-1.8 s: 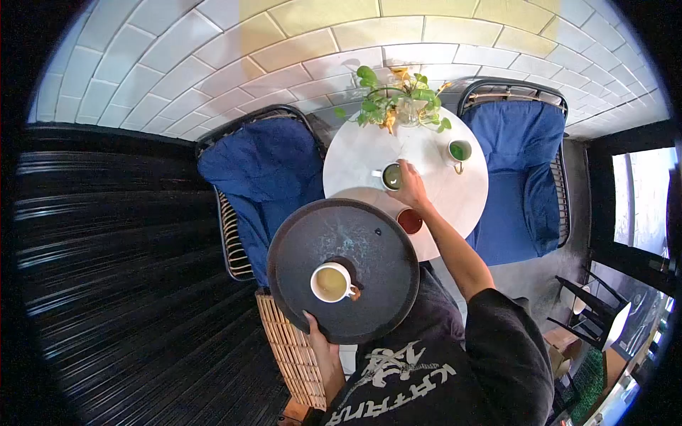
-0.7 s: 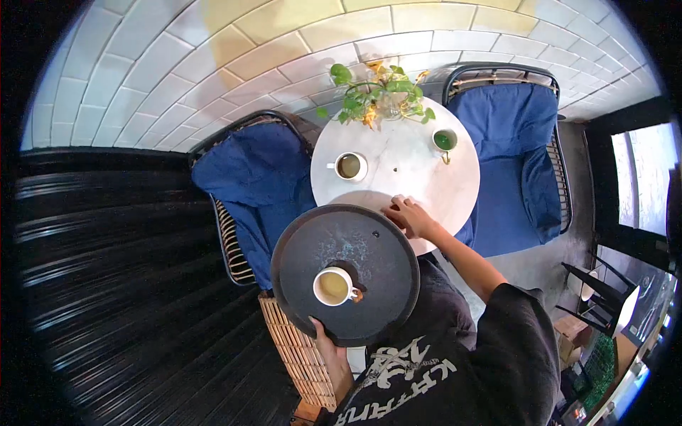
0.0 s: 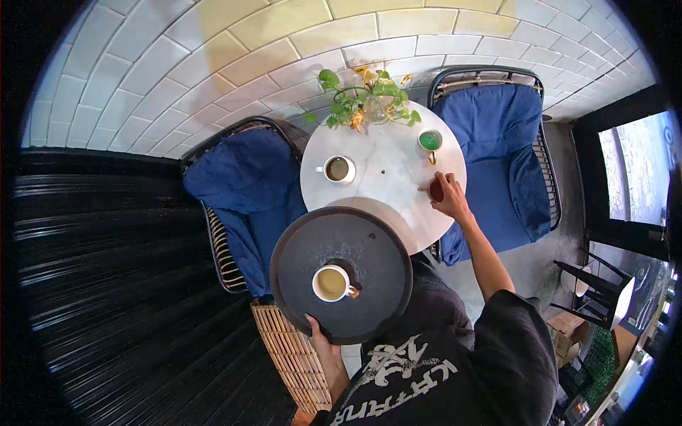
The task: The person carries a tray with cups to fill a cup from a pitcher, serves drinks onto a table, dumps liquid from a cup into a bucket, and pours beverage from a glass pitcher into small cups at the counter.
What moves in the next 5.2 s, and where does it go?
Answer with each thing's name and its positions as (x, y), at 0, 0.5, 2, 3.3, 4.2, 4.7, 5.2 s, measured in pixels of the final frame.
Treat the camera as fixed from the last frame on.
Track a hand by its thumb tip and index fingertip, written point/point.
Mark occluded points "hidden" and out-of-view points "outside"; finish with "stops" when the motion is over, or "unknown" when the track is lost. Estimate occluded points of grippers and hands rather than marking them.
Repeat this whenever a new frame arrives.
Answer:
round dark serving tray: (341, 275) (351, 269) (330, 292) (325, 266) (482, 290) (542, 354) (576, 355)
white gold-handled mug of milky coffee: (331, 282) (331, 282) (391, 218) (395, 219) (395, 219) hidden hidden
brown ceramic mug: (438, 190) (441, 191) (441, 191) (447, 191) (553, 339) (565, 393) (596, 379)
left hand: (308, 316)/(313, 310) (316, 311)/(322, 304) (305, 331)/(313, 325) (283, 298)/(293, 293) (452, 274)/(443, 268) (541, 339)/(535, 330) (586, 338)/(578, 332)
right hand: (435, 202)/(438, 173) (405, 215)/(408, 186) (385, 231)/(397, 199) (432, 200)/(425, 201) (511, 330)/(503, 329) (539, 382)/(532, 379) (576, 373)/(572, 368)

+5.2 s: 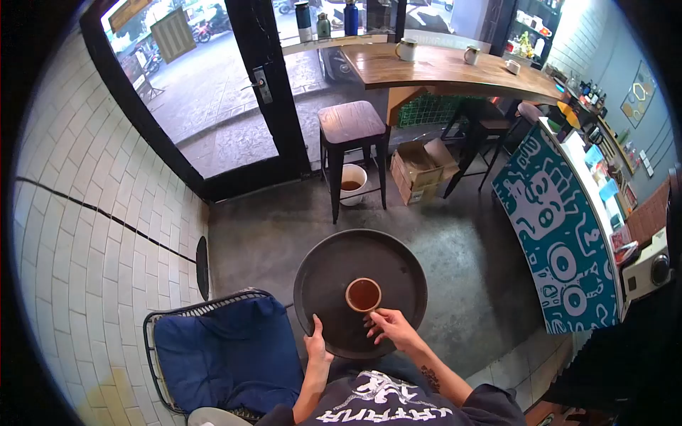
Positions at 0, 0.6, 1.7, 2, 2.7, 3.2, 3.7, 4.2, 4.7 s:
round dark serving tray: (360, 294) (316, 235) (346, 242) (343, 242) (331, 221) (448, 231) (546, 299) (593, 333) (607, 365)
brown ceramic mug: (363, 295) (358, 180) hidden hidden (360, 166) (466, 216) (563, 296) (623, 202) (623, 202)
left hand: (316, 314)/(320, 312) (283, 252)/(287, 258) (324, 256)/(329, 274) (322, 257)/(325, 272) (305, 225)/(306, 237) (417, 208)/(409, 216) (538, 267)/(526, 274) (597, 302)/(589, 305) (614, 340)/(609, 342)
right hand: (373, 312)/(367, 319) (371, 196)/(370, 205) (356, 180)/(358, 181) (353, 175)/(354, 176) (371, 176)/(368, 182) (458, 237)/(449, 240) (551, 313)/(544, 313) (600, 375)/(596, 375) (603, 393)/(598, 395)

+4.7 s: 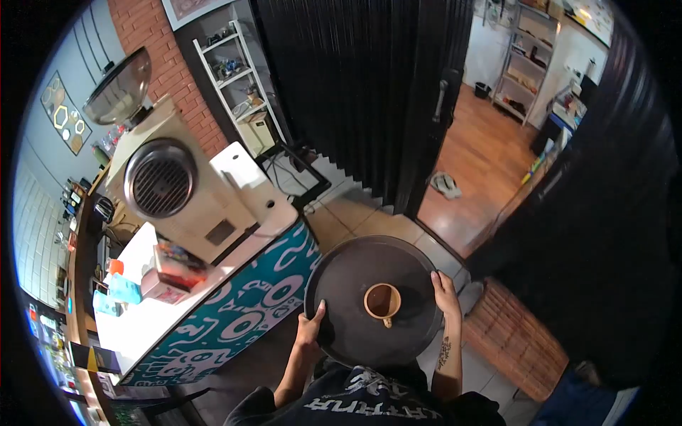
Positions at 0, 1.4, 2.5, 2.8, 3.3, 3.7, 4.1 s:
round dark serving tray: (374, 301) (306, 118) (211, 119) (194, 138) (157, 155) (157, 164) (157, 167)
left hand: (324, 303)/(327, 307) (284, 127)/(289, 132) (199, 127)/(203, 131) (184, 147)/(189, 151) (146, 164)/(152, 167) (143, 175)/(150, 177) (143, 180)/(151, 183)
right hand: (434, 273)/(435, 285) (319, 92)/(324, 97) (211, 101)/(216, 102) (193, 120)/(196, 122) (160, 140)/(159, 143) (163, 147)/(162, 148) (164, 148)/(163, 149)

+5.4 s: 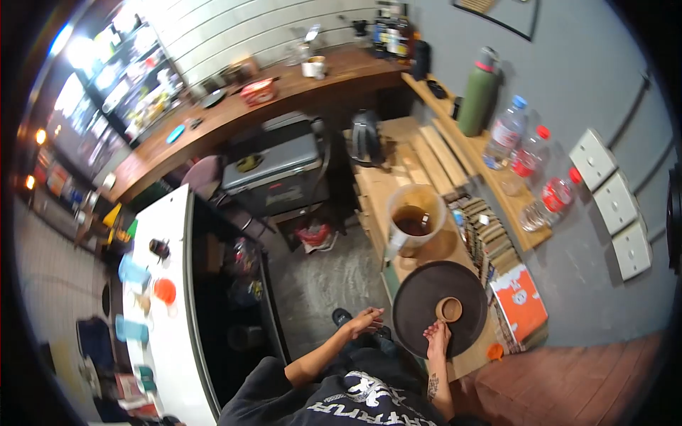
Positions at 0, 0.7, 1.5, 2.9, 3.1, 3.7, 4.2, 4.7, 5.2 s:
brown ceramic mug: (449, 310) (234, 339) (179, 396) (179, 411) (178, 416) (174, 422) stops
left hand: (382, 307)/(380, 312) (217, 355)/(224, 343) (177, 418)/(173, 420) (164, 419)/(154, 422) (160, 421)/(152, 423) (163, 420)/(149, 423) stops
right hand: (440, 320)/(435, 325) (243, 348)/(249, 356) (174, 391)/(184, 395) (173, 409)/(183, 413) (173, 415)/(182, 419) (176, 424)/outside (165, 403)/(163, 399) (146, 388)/(130, 387) (148, 391)/(137, 387)

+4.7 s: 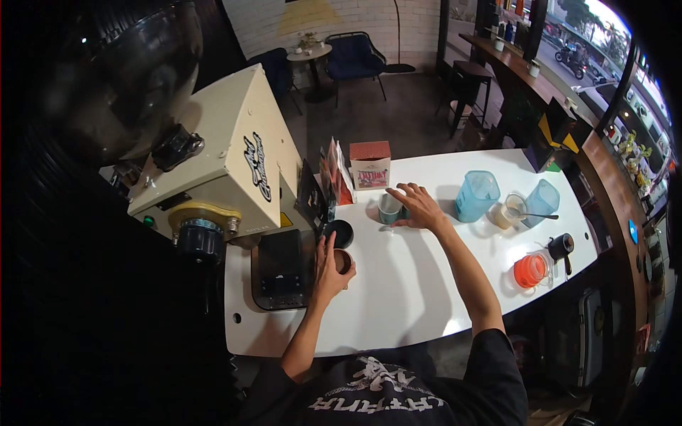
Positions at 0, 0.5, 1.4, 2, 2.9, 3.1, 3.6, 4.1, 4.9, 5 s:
small teal cup with white interior: (389, 208) (390, 207) (428, 273) (433, 276) (445, 271) (452, 270) stops
small teal cup with white interior: (411, 207) hidden hidden hidden (468, 276) (477, 274) (478, 275) (482, 271) (494, 266) (495, 265)
left hand: (353, 266)/(333, 233) (354, 266)/(332, 234) (428, 294)/(422, 254) (436, 289)/(436, 262) (447, 287)/(449, 257) (455, 289)/(450, 250) (478, 294)/(483, 258) (486, 286)/(488, 258) (499, 283)/(499, 253) (499, 280)/(498, 253)
right hand: (395, 225)/(388, 188) (387, 222)/(384, 194) (429, 284)/(430, 257) (445, 289)/(452, 253) (465, 283)/(479, 248) (509, 271)/(527, 249) (542, 283)/(558, 271) (543, 280)/(555, 272) stops

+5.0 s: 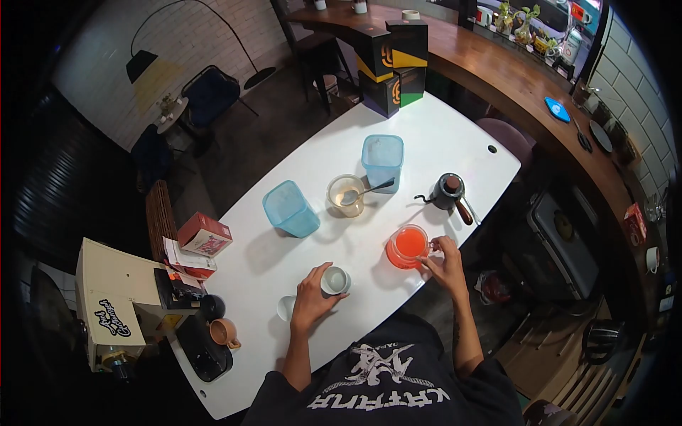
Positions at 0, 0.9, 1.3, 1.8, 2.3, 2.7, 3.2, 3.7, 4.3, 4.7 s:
small teal cup with white interior: (335, 280) (361, 276) stops
glass pitcher of orange drink: (407, 246) (410, 248) (414, 252) (401, 267) (397, 269) (397, 268) (404, 264) (400, 265) (398, 270) (405, 262)
left hand: (346, 295)/(330, 267) (378, 280)/(353, 264) (374, 281)/(360, 260) (374, 283)/(360, 261) (374, 286)/(359, 260) (374, 286)/(359, 260) (375, 286)/(359, 260) (376, 288)/(360, 261) (375, 289)/(362, 261) (375, 290)/(353, 255)
right hand: (422, 257)/(434, 245) (432, 237)/(431, 254) (436, 241)/(433, 254) (413, 252)/(420, 269) (401, 255)/(412, 269) (396, 253)/(409, 265) (404, 248)/(418, 259) (399, 250)/(411, 261) (403, 254)/(415, 268) (423, 248)/(426, 267)

